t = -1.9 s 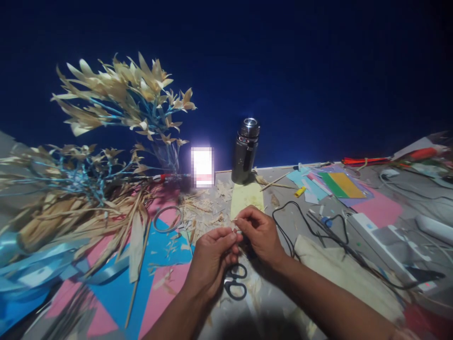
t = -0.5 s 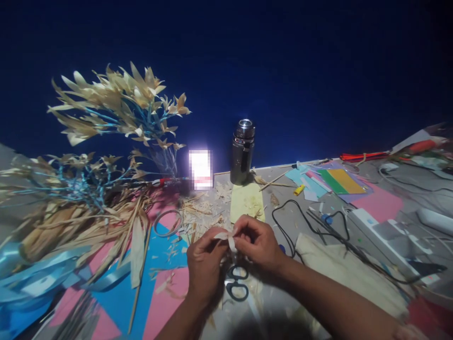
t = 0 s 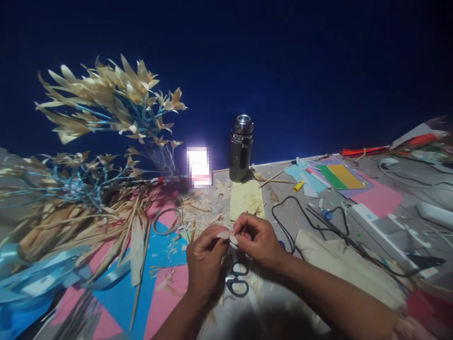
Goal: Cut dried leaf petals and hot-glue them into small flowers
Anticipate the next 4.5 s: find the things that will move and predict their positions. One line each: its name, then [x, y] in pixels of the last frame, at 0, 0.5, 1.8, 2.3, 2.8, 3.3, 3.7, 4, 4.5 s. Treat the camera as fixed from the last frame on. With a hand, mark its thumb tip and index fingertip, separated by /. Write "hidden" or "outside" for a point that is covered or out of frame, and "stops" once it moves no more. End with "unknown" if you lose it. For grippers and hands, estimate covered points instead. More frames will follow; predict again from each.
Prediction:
right hand: [235, 238]/[235, 238] [233, 237]/[235, 235] [240, 219]/[237, 231] [235, 223]/[235, 233] [235, 227]/[236, 233] [238, 236]/[239, 238] [243, 233]/[244, 240] [242, 228]/[243, 237] [241, 212]/[243, 224]

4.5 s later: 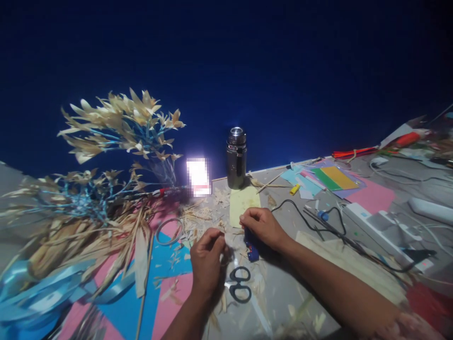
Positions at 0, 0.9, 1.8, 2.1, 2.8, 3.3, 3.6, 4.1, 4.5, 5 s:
small dried-leaf flower: [226, 240] [206, 228] [205, 227] [204, 227] [216, 230] [235, 238] [239, 240] [237, 240] [238, 239] [231, 236]
dried leaf petal: hidden hidden [217, 195] [216, 193] [232, 222] [238, 232] [241, 238] [239, 236] [240, 236] hidden
left hand: [227, 235]/[223, 241] [207, 223]/[206, 232] [206, 224]/[206, 232] [205, 222]/[205, 232] [225, 233]/[222, 235] [239, 239]/[237, 247] [237, 235]/[237, 245] [234, 239]/[235, 240] [239, 239]/[236, 238] [235, 236]/[229, 242]
right hand: [240, 217]/[242, 229] [221, 202]/[224, 197] [222, 200]/[218, 198] [215, 201]/[215, 195] [230, 219]/[234, 222] [239, 232]/[237, 233] [241, 229]/[242, 231] [240, 228]/[242, 229] [238, 228]/[241, 231] [241, 222]/[240, 224]

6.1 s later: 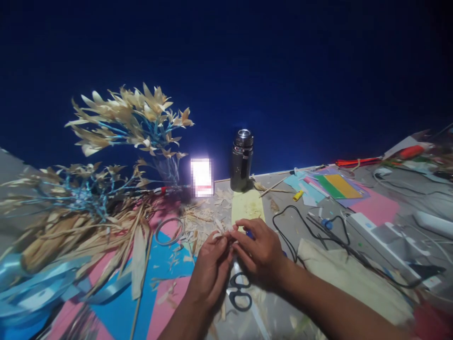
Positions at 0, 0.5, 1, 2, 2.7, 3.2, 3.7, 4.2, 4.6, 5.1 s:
small dried-leaf flower: [224, 233] [232, 239] [231, 238] [219, 230] [224, 234] stops
blue hot glue gun: [253, 239] [253, 239] [253, 239] [267, 237] [260, 259] [263, 258] [263, 259] [263, 256] stops
left hand: [233, 237]/[229, 233] [240, 240]/[230, 241] [236, 239]/[227, 238] [226, 231]/[217, 233] [232, 233]/[221, 235] stops
right hand: [238, 244]/[230, 234] [239, 233]/[239, 237] [239, 233]/[241, 236] [271, 251]/[265, 240] [259, 272]/[258, 267] [259, 281]/[261, 266] [257, 279]/[265, 268] [256, 275]/[267, 267] [257, 278]/[270, 267] [259, 279]/[271, 268]

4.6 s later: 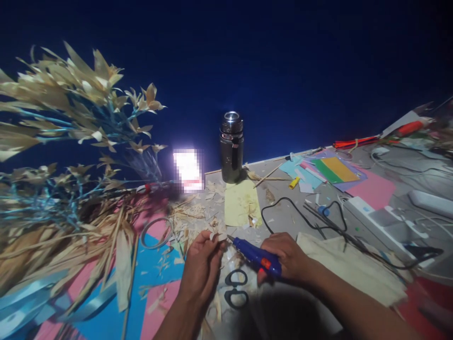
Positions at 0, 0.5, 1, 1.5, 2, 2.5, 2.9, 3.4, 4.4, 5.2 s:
small dried-leaf flower: [217, 236] [217, 237] [217, 236] [218, 237] [219, 237] [214, 236] [213, 238] [232, 252] [239, 260] [239, 257]
blue hot glue gun: [259, 259] [260, 259] [267, 254] [261, 260] [264, 255] [263, 250] [263, 258] [253, 251] stops
left hand: [222, 236]/[211, 236] [221, 235]/[211, 236] [221, 236]/[211, 238] [224, 235]/[213, 239] [224, 236]/[213, 238] [220, 235]/[209, 236] [222, 238]/[210, 237] [234, 253]/[228, 251] [231, 257]/[237, 264] [235, 260]/[234, 257]
right hand: [252, 280]/[265, 264] [254, 282]/[267, 265] [260, 284]/[269, 264] [259, 290]/[261, 266] [259, 287]/[265, 264] [258, 266]/[265, 250] [276, 264]/[266, 254] [235, 258]/[233, 249] [259, 243]/[259, 238] [252, 252]/[242, 240]

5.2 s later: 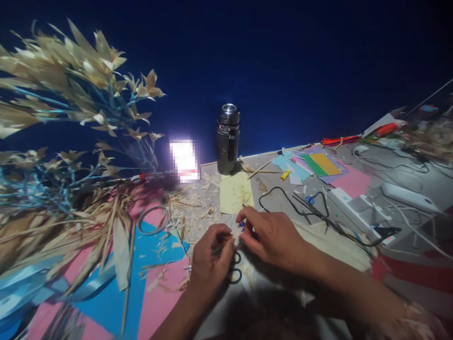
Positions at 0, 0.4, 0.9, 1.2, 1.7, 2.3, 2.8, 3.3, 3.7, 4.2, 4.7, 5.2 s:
small dried-leaf flower: [234, 237] [237, 239] [237, 233] [231, 237] [238, 236] [242, 244] [239, 250] [241, 253] [229, 252] [234, 242] [232, 243] [238, 240]
left hand: [231, 240]/[230, 237] [234, 238]/[234, 238] [236, 238]/[231, 234] [233, 235]/[222, 228] [237, 245]/[230, 233] [238, 246]/[241, 240] [241, 248]/[238, 252] [241, 250]/[235, 254] [236, 247]/[228, 255] [238, 244]/[230, 243] [237, 244]/[231, 246] [238, 237]/[231, 238]
right hand: [246, 233]/[237, 222] [245, 234]/[237, 222] [245, 235]/[236, 222] [255, 217]/[257, 218] [252, 234]/[247, 231] [249, 238]/[245, 241] [250, 245]/[243, 249] [249, 248]/[244, 248] [245, 232]/[245, 236] [242, 237]/[241, 242] [240, 234]/[239, 239] [250, 208]/[249, 211]

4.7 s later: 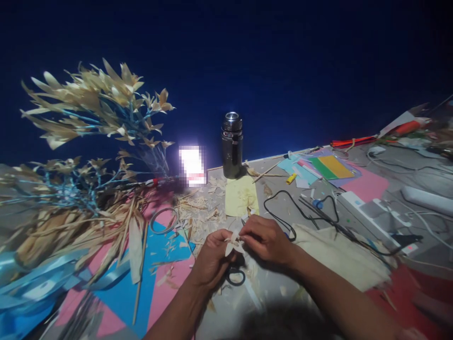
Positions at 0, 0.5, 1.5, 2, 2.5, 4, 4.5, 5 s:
small dried-leaf flower: [234, 243] [239, 240] [216, 301] hidden hidden hidden hidden hidden
pale dried leaf piece: hidden hidden hidden hidden hidden [222, 225] [228, 231] [231, 230]
left hand: [238, 243]/[232, 246] [239, 236]/[234, 238] [229, 288]/[216, 295] [234, 323]/[234, 329] [239, 326]/[243, 320] [216, 226]/[210, 221] [230, 229]/[226, 227] [221, 224]/[216, 223]
right hand: [242, 235]/[241, 239] [254, 210]/[253, 213] [268, 196]/[268, 200] [265, 199]/[267, 203] [264, 201]/[266, 205] [236, 225]/[235, 223] [237, 233]/[234, 235] [243, 237]/[241, 236]

